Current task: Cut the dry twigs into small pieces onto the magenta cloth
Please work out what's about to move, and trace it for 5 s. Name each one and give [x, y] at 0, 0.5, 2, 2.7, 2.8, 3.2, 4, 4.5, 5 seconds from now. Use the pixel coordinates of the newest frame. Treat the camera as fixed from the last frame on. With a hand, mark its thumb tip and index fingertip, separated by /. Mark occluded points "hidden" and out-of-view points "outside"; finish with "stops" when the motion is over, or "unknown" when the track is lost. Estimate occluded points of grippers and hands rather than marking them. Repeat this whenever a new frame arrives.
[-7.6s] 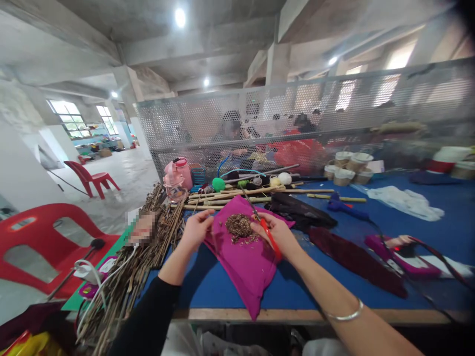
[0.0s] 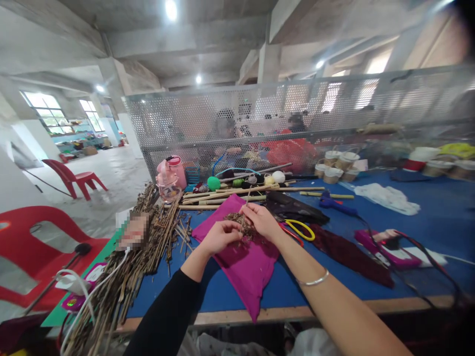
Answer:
right hand: [242, 207]/[240, 214] [233, 210]/[238, 219] [250, 202]/[249, 208] [247, 205]/[250, 210] [247, 205]/[250, 210] [247, 205]/[249, 211] [246, 208]/[245, 214] [238, 221]/[240, 225] [236, 221]/[240, 224]

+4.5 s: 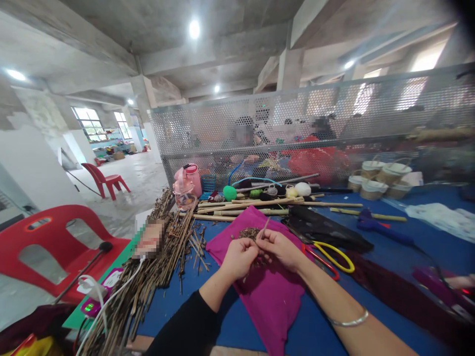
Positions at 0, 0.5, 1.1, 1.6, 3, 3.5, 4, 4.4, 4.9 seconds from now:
small bunch of dry twigs: [258, 242] [261, 240] [245, 242] [254, 244] [273, 227] [226, 249] [218, 229] [256, 238] [257, 240]
left hand: [256, 250]/[258, 255] [255, 249]/[256, 254] [246, 229]/[247, 235] [257, 241]/[258, 248] [223, 234]/[224, 235] [208, 239]/[210, 239] [215, 230]/[218, 224] [256, 247]/[256, 235] [265, 252]/[263, 237]
right hand: [256, 241]/[259, 245] [255, 240]/[259, 243] [251, 242]/[243, 231] [264, 226]/[257, 236] [275, 226]/[275, 239] [280, 222]/[279, 235] [270, 223]/[274, 236] [253, 239]/[252, 245] [261, 233]/[259, 243]

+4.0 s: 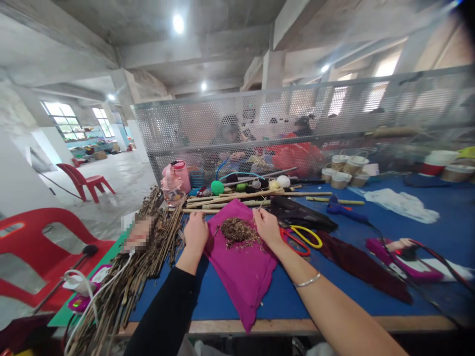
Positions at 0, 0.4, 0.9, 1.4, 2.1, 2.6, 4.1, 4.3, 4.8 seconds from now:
red and yellow scissors: [293, 233] [293, 233] [293, 233] [290, 238] [299, 232] [253, 217] [250, 231] stops
small bunch of dry twigs: [206, 221] [240, 225] [241, 227] [234, 225] [233, 227] [241, 231] [237, 227] stops
left hand: [204, 221]/[206, 217] [241, 233]/[240, 223] [248, 236]/[247, 224] [238, 223]/[237, 226] [239, 230]/[233, 228] [245, 236]/[239, 234] [242, 228]/[242, 230] stops
right hand: [253, 211]/[257, 223] [237, 226]/[238, 232] [244, 220]/[244, 230] [276, 219]/[280, 221] [300, 237]/[293, 225] [242, 221]/[243, 213] [240, 243]/[241, 225] [239, 241]/[240, 227] [235, 243]/[239, 224]

